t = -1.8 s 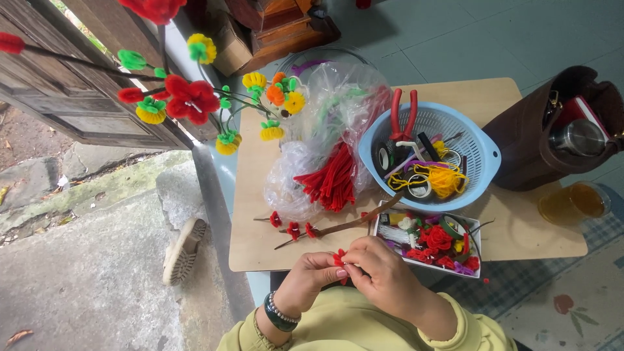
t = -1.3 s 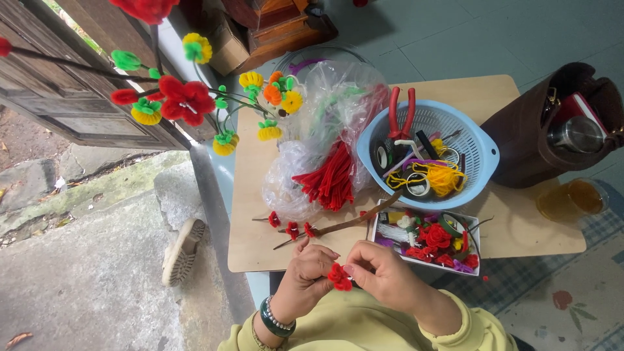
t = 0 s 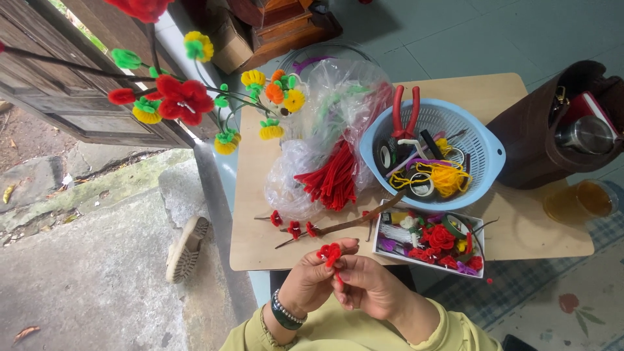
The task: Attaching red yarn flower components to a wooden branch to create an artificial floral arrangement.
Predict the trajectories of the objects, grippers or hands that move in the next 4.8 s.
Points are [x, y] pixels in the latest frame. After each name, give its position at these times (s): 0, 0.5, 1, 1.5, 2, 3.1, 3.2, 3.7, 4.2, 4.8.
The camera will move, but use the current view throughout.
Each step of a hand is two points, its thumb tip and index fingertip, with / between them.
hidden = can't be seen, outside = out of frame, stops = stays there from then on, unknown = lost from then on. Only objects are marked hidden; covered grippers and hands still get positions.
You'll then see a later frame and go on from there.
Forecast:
small red pipe-cleaner flower with white stamens: [331, 254] [332, 251] [336, 255] [334, 264] [329, 270] [329, 268] [329, 265] [327, 261] [327, 259] [325, 251]
left hand: [334, 268]/[354, 245] [333, 262]/[340, 262] [331, 263]/[326, 262] [332, 271]/[326, 272] [324, 276]/[319, 277] [332, 274]/[323, 276] [331, 270]/[321, 273] [330, 267]/[320, 269] [331, 267]/[320, 269] [329, 260]/[317, 259]
right hand: [337, 272]/[333, 274] [337, 262]/[339, 262] [340, 267]/[348, 267] [343, 269]/[341, 269] [350, 256]/[342, 269] [341, 271]/[348, 280] [348, 272]/[342, 265] [348, 256]/[348, 275] [347, 268]/[341, 262] [341, 262]/[343, 264]

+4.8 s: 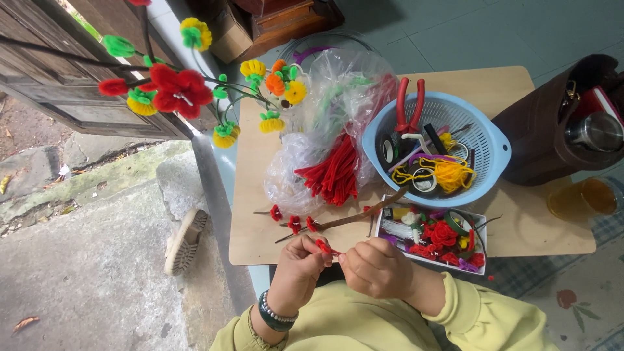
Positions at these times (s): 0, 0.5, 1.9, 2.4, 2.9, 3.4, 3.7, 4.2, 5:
small red pipe-cleaner flower with white stamens: [325, 249] [322, 268] [326, 262] [340, 277] [343, 281] [340, 279] [343, 275] [333, 278] [330, 279]
left hand: [329, 257]/[317, 257] [323, 270]/[312, 274] [324, 266]/[318, 273] [334, 282]/[331, 289] [334, 291]/[337, 294] [334, 282]/[330, 290] [339, 282]/[331, 291] [327, 285]/[319, 291] [324, 281]/[319, 285]
right hand: [341, 261]/[343, 263] [341, 257]/[343, 273] [347, 259]/[343, 254] [350, 259]/[349, 258] [351, 265]/[347, 267] [360, 255]/[347, 255] [356, 257]/[354, 258] [345, 257]/[344, 265] [343, 260]/[345, 266]

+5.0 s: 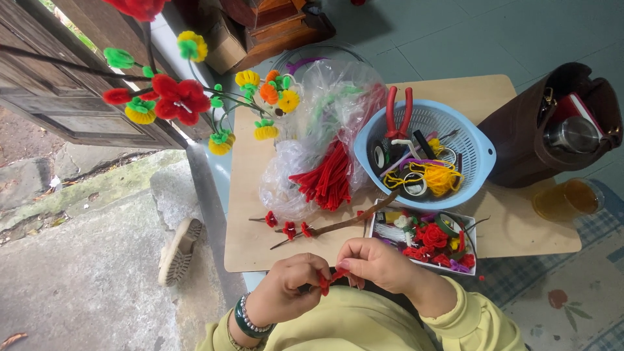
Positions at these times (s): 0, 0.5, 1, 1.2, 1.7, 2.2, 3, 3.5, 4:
small red pipe-cleaner flower with white stamens: [327, 283] [330, 281] [327, 281] [320, 274] [325, 274] [321, 257] [324, 259] [328, 249] [334, 252]
left hand: [321, 284]/[316, 289] [321, 282]/[322, 288] [322, 284]/[319, 290] [323, 278]/[313, 279] [322, 280]/[318, 281] [324, 262]/[313, 263] [326, 261]/[316, 264] [333, 266]/[318, 260] [328, 270]/[336, 263]
right hand: [339, 264]/[341, 270] [341, 272]/[343, 275] [340, 277]/[338, 272] [344, 274]/[339, 273] [338, 267]/[335, 268] [338, 271]/[339, 272] [333, 264]/[328, 253] [339, 250]/[339, 253] [342, 252]/[343, 255]

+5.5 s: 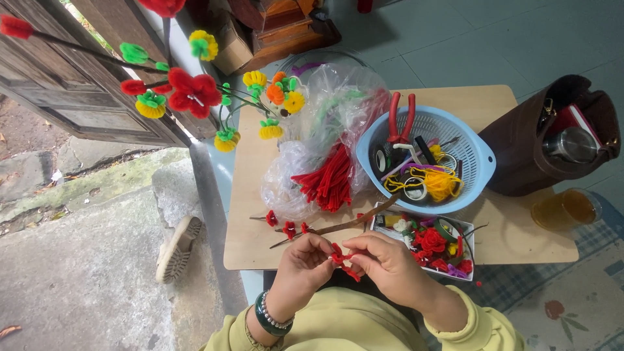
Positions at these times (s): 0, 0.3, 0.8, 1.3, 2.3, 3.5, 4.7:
small red pipe-cleaner flower with white stamens: [338, 256] [334, 254] [333, 248] [343, 247] [334, 262] [328, 280] [341, 269]
left hand: [336, 260]/[330, 255] [330, 261]/[330, 254] [328, 256]/[327, 252] [327, 252]/[328, 238] [328, 267]/[326, 263] [320, 276]/[330, 276] [337, 273]/[335, 264]
right hand: [352, 258]/[344, 247] [348, 258]/[344, 252] [341, 255]/[334, 241] [347, 255]/[341, 257] [343, 262]/[345, 282] [343, 273]/[334, 261] [346, 270]/[343, 268]

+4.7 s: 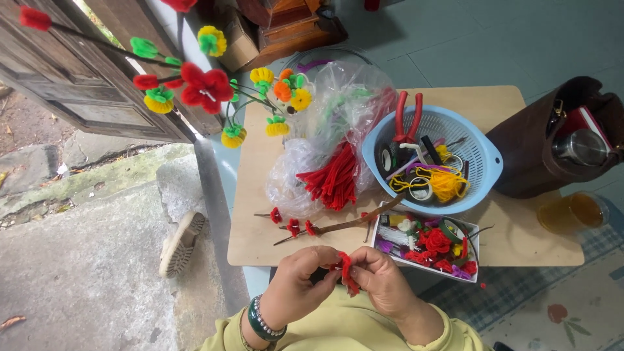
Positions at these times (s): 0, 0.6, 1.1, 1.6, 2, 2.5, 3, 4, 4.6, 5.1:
small red pipe-cleaner flower with white stamens: [344, 267] [340, 266] [340, 265] [342, 267] [341, 276] [337, 277] [338, 270] [333, 248] [343, 252] [344, 256]
left hand: [340, 272]/[338, 263] [332, 265]/[328, 267] [331, 273]/[330, 257] [335, 276]/[331, 271] [344, 280]/[346, 265] [338, 276]/[346, 273] [342, 280]/[343, 267] [333, 253]/[330, 247] [341, 255]/[339, 251] [345, 259]/[341, 254]
right hand: [349, 269]/[346, 267] [349, 266]/[341, 270] [348, 268]/[345, 270] [349, 271]/[346, 271] [348, 275]/[340, 275] [349, 270]/[348, 270] [350, 274]/[351, 275] [363, 258]/[368, 244] [352, 255]/[353, 252] [362, 263]/[361, 262]

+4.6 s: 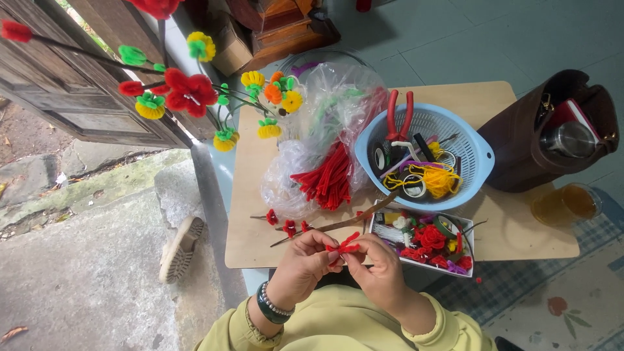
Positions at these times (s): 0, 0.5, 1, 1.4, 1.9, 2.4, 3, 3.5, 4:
small red pipe-cleaner flower with white stamens: [337, 250] [338, 254] [336, 251] [335, 251] [334, 252] [337, 257] [334, 250] [335, 260] [333, 263]
left hand: [336, 253]/[333, 248] [340, 256]/[336, 251] [338, 252]/[335, 248] [336, 252]/[334, 249] [336, 253]/[332, 251] [340, 255]/[337, 253] [338, 251]/[334, 249] [341, 267]/[336, 246] [335, 263]/[338, 251]
right hand: [346, 253]/[347, 250] [356, 260]/[354, 259] [356, 255]/[350, 248] [355, 250]/[348, 245] [344, 253]/[345, 256] [353, 260]/[348, 256] [354, 254]/[345, 246] [351, 261]/[347, 254] [339, 265]/[344, 257]

